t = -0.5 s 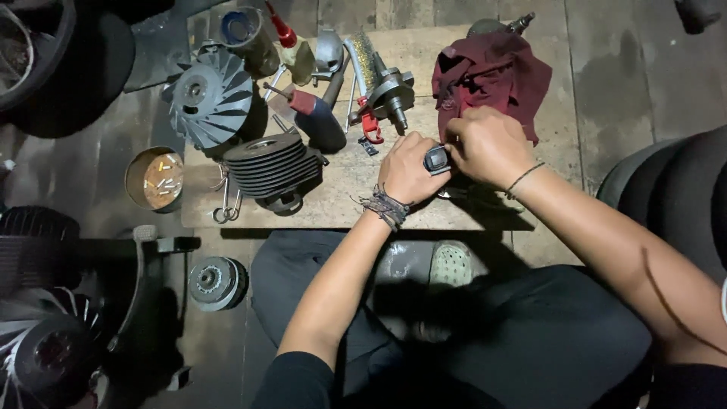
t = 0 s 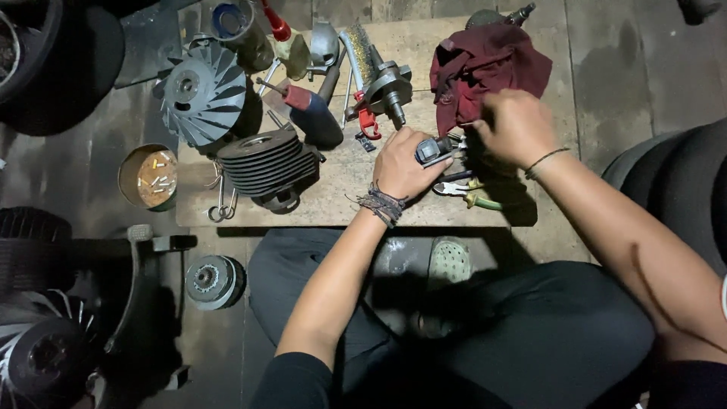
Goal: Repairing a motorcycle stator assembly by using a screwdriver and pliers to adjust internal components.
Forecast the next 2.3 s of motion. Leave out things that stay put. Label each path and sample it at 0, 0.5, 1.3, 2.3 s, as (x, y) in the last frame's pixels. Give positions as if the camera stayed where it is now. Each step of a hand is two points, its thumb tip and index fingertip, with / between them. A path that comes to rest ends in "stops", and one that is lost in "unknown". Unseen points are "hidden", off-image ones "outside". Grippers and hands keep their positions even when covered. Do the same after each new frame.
small thin metal tool: hidden hidden (483, 124) (454, 144)
right hand: (479, 130)/(486, 116) (483, 153)/(490, 140) (494, 137)/(498, 127) (467, 148)/(465, 139)

